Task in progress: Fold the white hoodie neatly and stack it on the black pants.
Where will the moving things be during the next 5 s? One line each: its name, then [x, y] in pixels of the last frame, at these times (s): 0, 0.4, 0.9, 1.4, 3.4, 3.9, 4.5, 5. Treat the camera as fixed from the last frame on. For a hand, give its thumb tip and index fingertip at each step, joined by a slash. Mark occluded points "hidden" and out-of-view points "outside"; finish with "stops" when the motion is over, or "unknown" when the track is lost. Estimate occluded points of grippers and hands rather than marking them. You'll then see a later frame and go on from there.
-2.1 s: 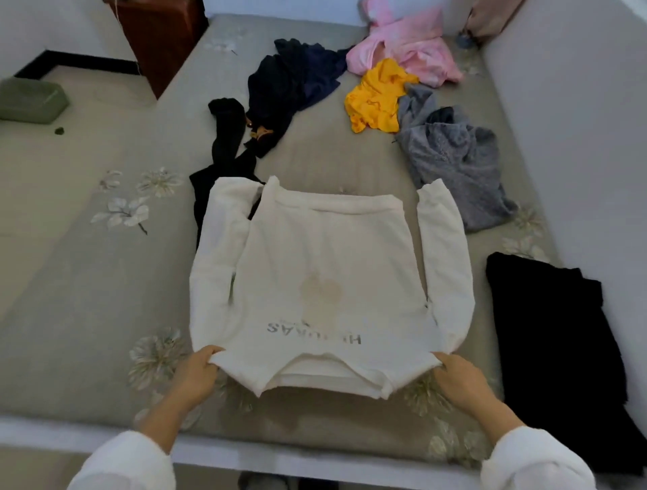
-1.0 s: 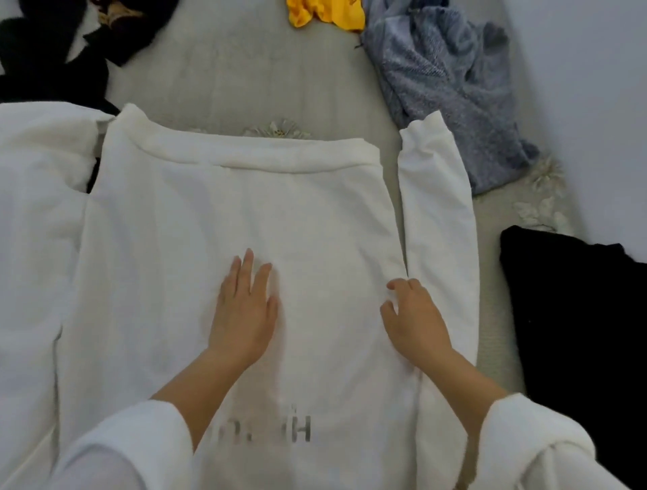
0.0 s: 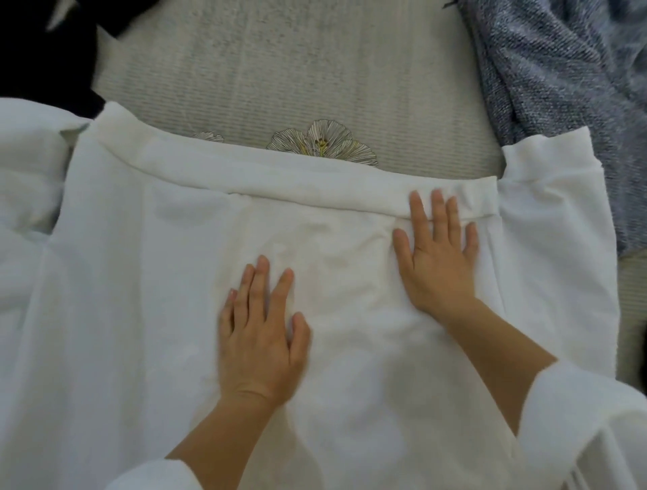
white sweatshirt: [283, 414] [293, 375] [290, 353] [284, 372] [274, 446] [257, 426] [268, 386] [274, 375]
left hand: [293, 314]/[281, 272] [208, 194]/[211, 172] [164, 102]/[163, 99] [225, 176]/[204, 141] outside outside [223, 289]/[232, 272] [225, 357]/[189, 303]
right hand: [401, 230]/[415, 192] [415, 194]/[422, 173] [440, 170]/[449, 159] [397, 222]/[420, 183] unknown

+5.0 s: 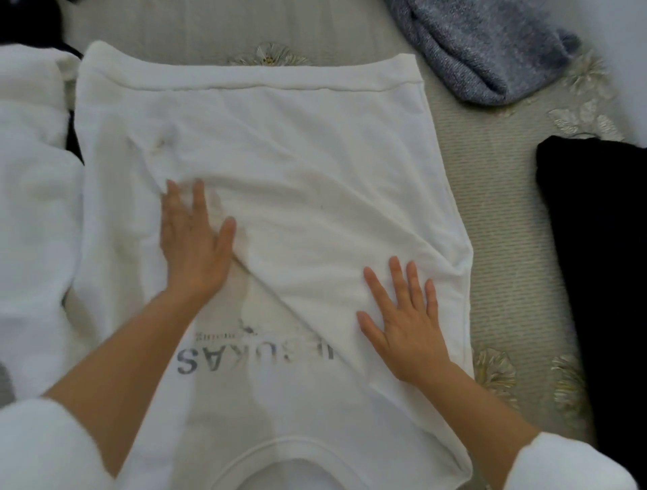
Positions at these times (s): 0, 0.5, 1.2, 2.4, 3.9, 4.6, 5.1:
white sweatshirt: [273, 263] [273, 276] [209, 311] [236, 269] [279, 288] [290, 307] outside
left hand: [229, 217]/[193, 180] [134, 350]/[114, 304] outside [181, 387]/[186, 336] outside/[236, 432] [160, 489]/[171, 484] outside
right hand: [363, 311]/[372, 267] [237, 363]/[238, 314] [167, 392]/[167, 334] [268, 141]/[256, 146] [360, 462]/[357, 388] [430, 435]/[409, 409] outside

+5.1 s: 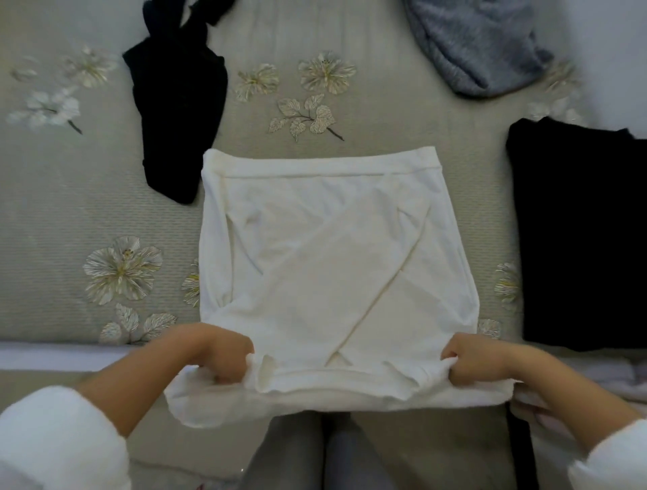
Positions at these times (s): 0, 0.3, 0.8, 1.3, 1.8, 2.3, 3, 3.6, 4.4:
white sweatshirt: [339, 298] [327, 264] [326, 218] [326, 219] [326, 217] [324, 221] [266, 202] [249, 224] [287, 234]
left hand: [229, 372]/[238, 375] [222, 265]/[231, 268] [249, 149]/[248, 137] [284, 204]/[281, 184] [351, 247]/[336, 225] [354, 251]/[339, 229] [250, 219]/[271, 213] [213, 251]/[207, 235] [228, 208]/[239, 201]
right hand: [459, 376]/[461, 375] [440, 267]/[450, 264] [404, 160]/[411, 148] [367, 203]/[369, 181] [421, 248]/[420, 225] [439, 244]/[460, 233] [290, 188]/[279, 169] [298, 222]/[294, 213] [341, 285]/[346, 290]

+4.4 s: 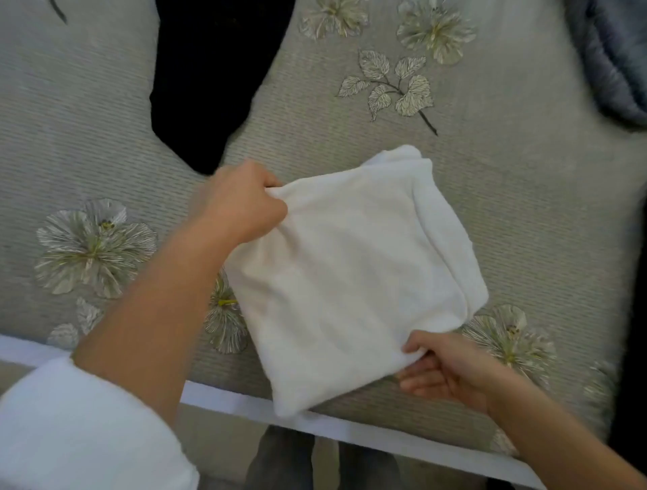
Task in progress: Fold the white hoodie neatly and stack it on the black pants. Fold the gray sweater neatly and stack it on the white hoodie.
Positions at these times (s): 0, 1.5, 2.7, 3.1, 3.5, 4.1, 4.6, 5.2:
white sweatshirt: [354, 278] [344, 292] [643, 323] [605, 323] outside stops
gray knit zip sweater: [612, 56] [612, 56] [612, 56] [612, 56] [612, 56] [612, 56] outside [625, 105]
left hand: [270, 209]/[287, 199] [281, 292]/[282, 305] outside outside outside [496, 133]/[482, 106] [487, 134]/[470, 112] [498, 132]/[458, 124]
right hand: [402, 355]/[404, 361] [469, 304]/[467, 293] outside outside outside [617, 166]/[634, 144] [608, 100]/outside [497, 241]/[480, 200]

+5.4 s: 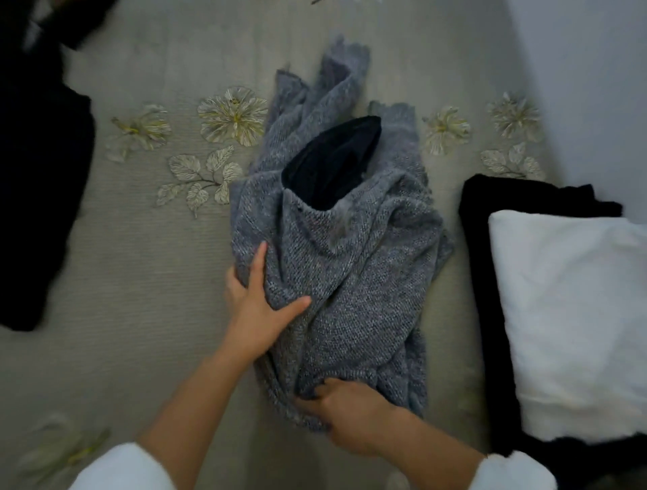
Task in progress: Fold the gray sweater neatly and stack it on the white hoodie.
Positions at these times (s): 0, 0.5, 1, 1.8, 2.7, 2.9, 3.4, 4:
gray knit zip sweater: [339, 258] [290, 330] [297, 338] [284, 350] hidden hidden hidden [206, 254]
left hand: [307, 296]/[266, 246] [140, 430]/[158, 424] [189, 362]/[205, 324] [122, 391]/[137, 382] unknown
right hand: [324, 413]/[290, 388] [356, 403]/[391, 389] outside [413, 465]/[419, 456] unknown

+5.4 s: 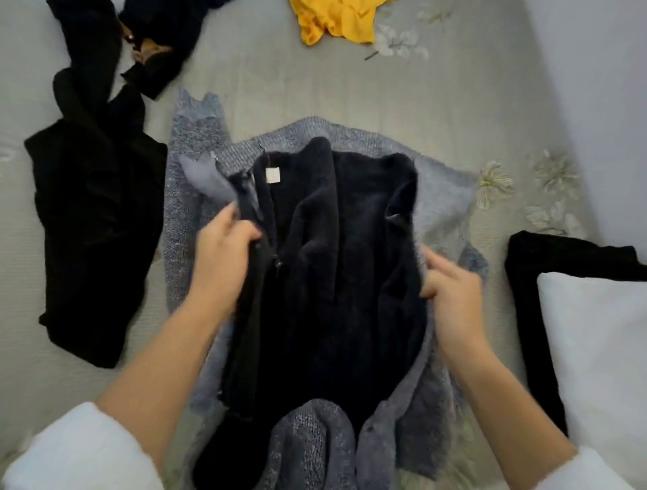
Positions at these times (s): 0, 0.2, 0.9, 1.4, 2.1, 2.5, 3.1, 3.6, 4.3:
gray knit zip sweater: [329, 303] [331, 290] [322, 225] [307, 238] [317, 227] [322, 205] [317, 227] [324, 220] [325, 220]
left hand: [259, 230]/[274, 205] [331, 286]/[326, 257] [236, 138]/[235, 140] [285, 177]/[265, 159] [308, 180]/[296, 155] [304, 115]/[293, 102] [313, 184]/[302, 163] [317, 185]/[310, 158] [317, 179]/[304, 156]
right hand: [416, 294]/[396, 254] [352, 323]/[348, 291] [399, 147]/[397, 149] [378, 169]/[392, 158] [343, 180]/[350, 167] [359, 113]/[352, 115] [370, 147]/[375, 130] [388, 120]/[402, 105] [332, 203]/[343, 181]

